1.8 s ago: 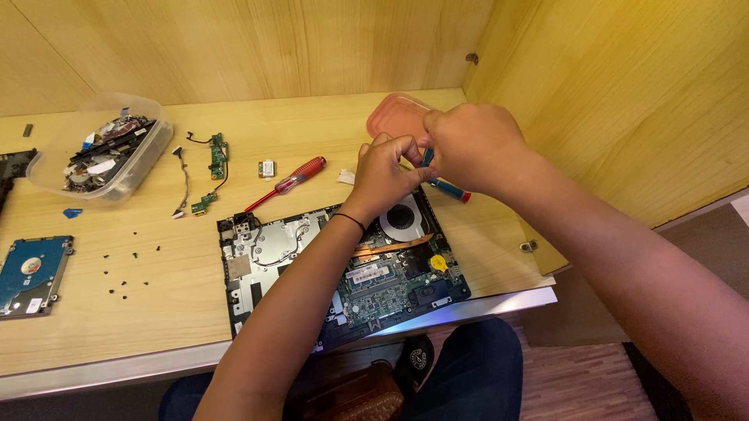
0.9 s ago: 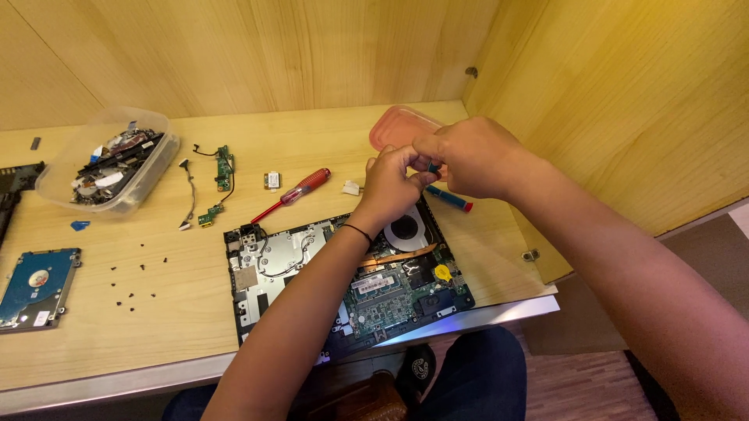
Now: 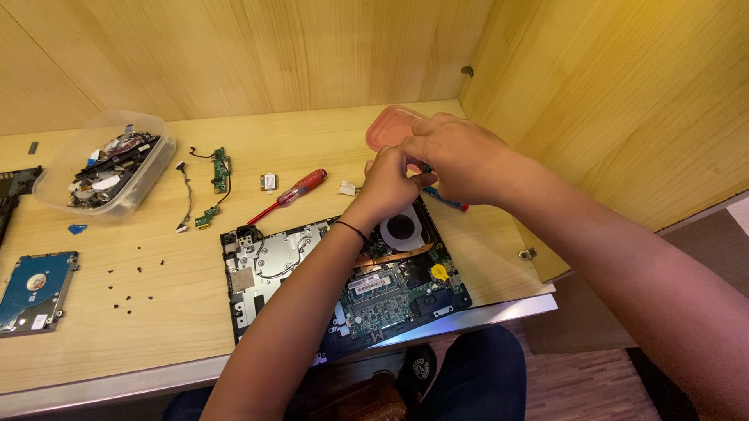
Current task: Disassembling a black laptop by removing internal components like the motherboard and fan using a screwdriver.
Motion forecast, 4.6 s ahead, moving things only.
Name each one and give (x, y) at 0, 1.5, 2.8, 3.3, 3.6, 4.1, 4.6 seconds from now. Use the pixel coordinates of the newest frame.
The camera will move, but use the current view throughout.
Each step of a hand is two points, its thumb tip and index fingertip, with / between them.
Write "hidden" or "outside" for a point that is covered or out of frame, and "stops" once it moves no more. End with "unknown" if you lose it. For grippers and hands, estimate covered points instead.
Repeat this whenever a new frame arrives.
teal precision screwdriver with red cap: (426, 170) (455, 156) (505, 264) (494, 248) (488, 250) stops
left hand: (434, 178)/(429, 171) (402, 172)/(403, 172) (377, 155)/(380, 155) (403, 194)/(405, 186) (407, 203)/(408, 193) (403, 166)/(403, 166) (413, 185)/(411, 184)
right hand: (434, 176)/(423, 164) (466, 149)/(467, 147) (530, 235)/(523, 221) (514, 214)/(502, 205) (503, 217)/(494, 207) stops

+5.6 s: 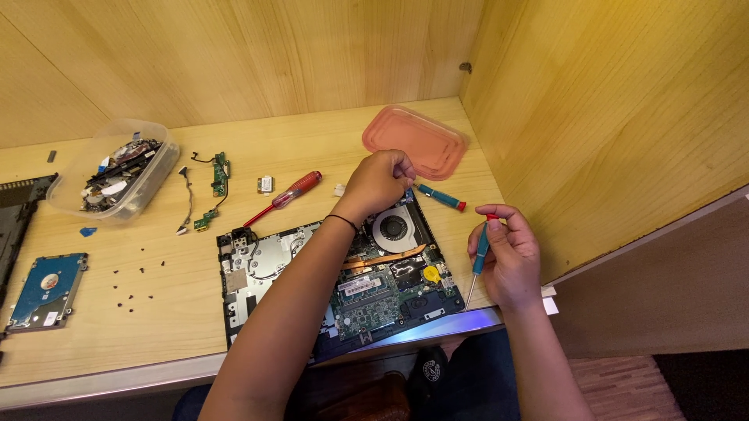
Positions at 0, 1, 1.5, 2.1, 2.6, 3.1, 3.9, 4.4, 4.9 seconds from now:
teal precision screwdriver with red cap: (481, 251) hidden hidden (479, 200) stops
left hand: (408, 183)/(411, 180) (403, 188)/(404, 186) (404, 188)/(408, 184) (390, 198)/(393, 200) (390, 199)/(392, 202) (392, 198)/(392, 202) (394, 199)/(395, 188) (394, 201)/(396, 193) (392, 197)/(391, 195)
right hand: (493, 218)/(482, 210) (451, 204)/(442, 188) (416, 203)/(417, 189) (412, 193)/(408, 188) (412, 191)/(409, 187) stops

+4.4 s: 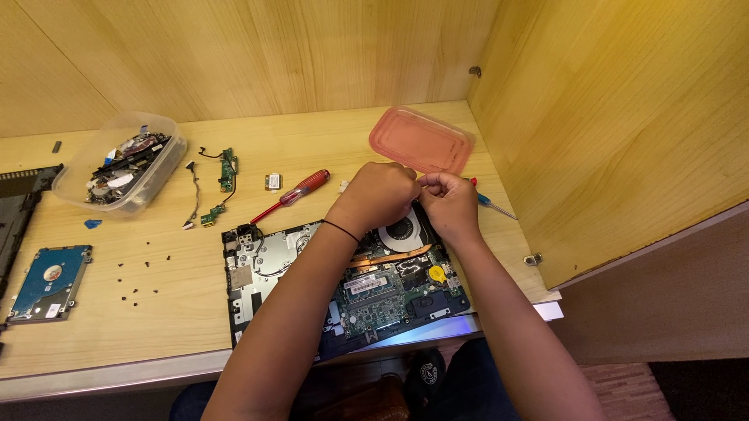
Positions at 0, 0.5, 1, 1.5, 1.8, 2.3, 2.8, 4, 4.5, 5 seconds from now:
teal precision screwdriver with red cap: (486, 201) (486, 201) (486, 201) (486, 201) (486, 201) (486, 201) (486, 201) (486, 201) (486, 201) (461, 194)
tiny green circuit board: hidden hidden (415, 187) (419, 186) (421, 187) (382, 161) (366, 155) (364, 162) stops
left hand: (402, 202)/(404, 194) (401, 197)/(399, 195) (404, 195)/(403, 194) (409, 193)/(417, 180) (412, 189)/(419, 180) (377, 159)/(380, 152) (358, 152)/(361, 151) (230, 161)/(236, 157) (236, 196)/(240, 191) (218, 190)/(226, 188)
right hand: (411, 186)/(415, 184) (416, 188)/(418, 182) (420, 185)/(422, 180) (426, 181)/(431, 170) (427, 180)/(429, 171) (427, 182)/(423, 175) (423, 192)/(414, 189) (426, 196)/(411, 198) (430, 198)/(411, 198) (478, 195)/(462, 186)

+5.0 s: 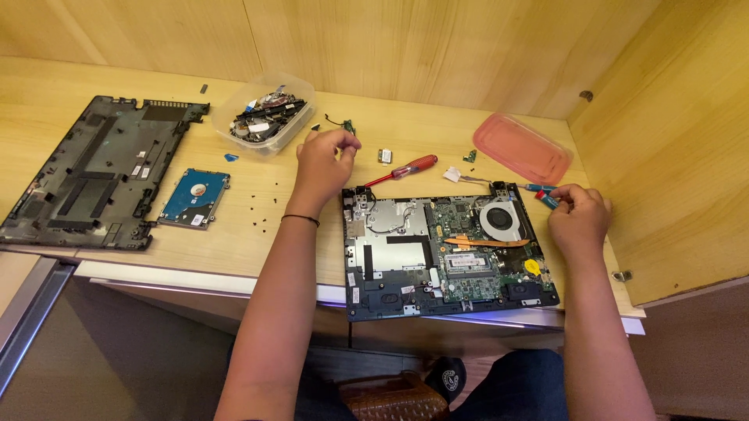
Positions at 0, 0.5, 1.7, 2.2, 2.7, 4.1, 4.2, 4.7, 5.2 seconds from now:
teal precision screwdriver with red cap: (552, 203) (551, 197) (552, 198) (550, 205) (577, 202) hidden hidden hidden hidden
red-handled screwdriver: (404, 171) (404, 171) (412, 175) (422, 162) (494, 214) (526, 213) (526, 213) (527, 211) (502, 203)
left hand: (352, 150)/(360, 149) (381, 182)/(381, 178) (383, 185)/(388, 179) (388, 168)/(389, 167) (455, 220)/(453, 213) (439, 236)/(444, 232) (439, 238)/(444, 236) stops
right hand: (569, 209)/(553, 197) (546, 201)/(545, 190) (548, 204)/(542, 188) (549, 210)/(547, 195) (502, 217)/(559, 174) (521, 202)/(556, 177) (521, 202)/(553, 178) (520, 201)/(551, 179) (508, 176)/(522, 183)

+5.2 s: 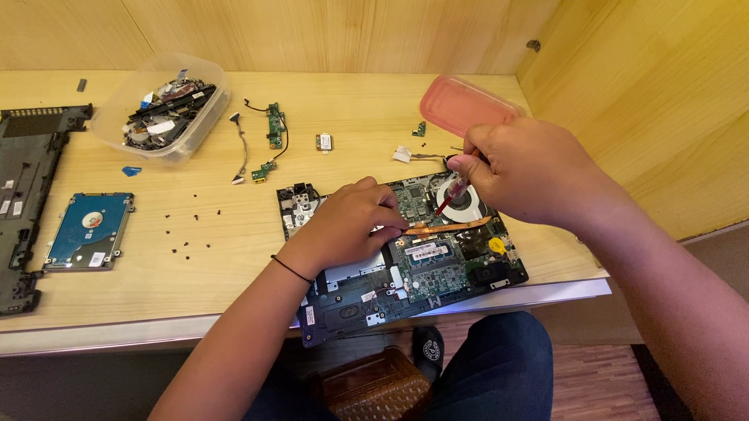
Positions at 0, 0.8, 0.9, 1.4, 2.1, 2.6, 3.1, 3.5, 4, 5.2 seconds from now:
red-handled screwdriver: (459, 185) (451, 190) (449, 184) (449, 186) (451, 188) (452, 189) (441, 189) (446, 195) (450, 201) (442, 204)
left hand: (397, 234)/(399, 232) (462, 202)/(455, 185) (464, 205)/(446, 188) (462, 198)/(459, 190) (458, 210)/(446, 194) (456, 203)/(462, 197) (461, 212)/(454, 185) (430, 207)/(452, 191) (454, 208)/(458, 208) (448, 205)/(453, 209)
right hand: (462, 157)/(478, 162) (452, 169)/(477, 162) (456, 167)/(469, 168) (504, 187)/(467, 178) (494, 200)/(446, 203) (488, 193)/(470, 184) (437, 175)/(459, 177) (466, 195)/(444, 200) (495, 208)/(458, 195) (485, 208)/(450, 194)

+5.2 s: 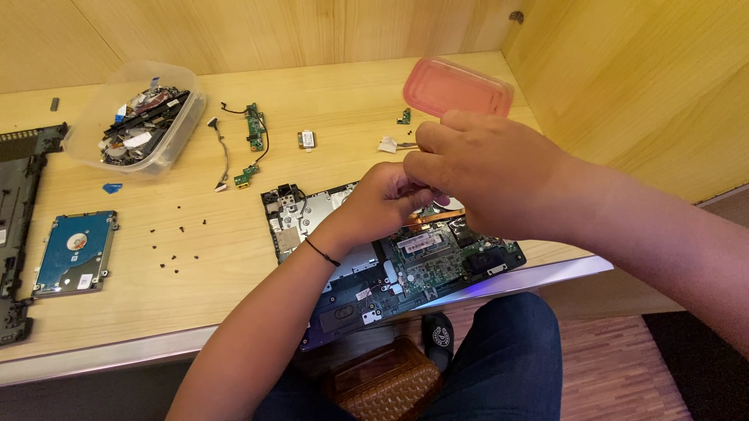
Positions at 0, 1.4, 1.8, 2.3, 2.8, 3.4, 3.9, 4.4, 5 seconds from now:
red-handled screwdriver: (428, 193) hidden (428, 190) (444, 181) (429, 187) (424, 189) (419, 195) (412, 194) (408, 189)
left hand: (435, 194)/(441, 197) (404, 197)/(419, 198) (432, 198)/(427, 194) (412, 177)/(424, 173) (413, 186)/(421, 188) (419, 192)/(419, 193) (405, 200)/(428, 193) (412, 193)/(421, 192) (435, 213)/(409, 192)
right hand: (473, 193)/(434, 182) (475, 190)/(409, 176) (423, 184)/(441, 168) (503, 181)/(449, 181) (466, 187)/(421, 187) (470, 195)/(434, 189) (415, 164)/(453, 168) (447, 174)/(446, 167) (402, 165)/(444, 169)

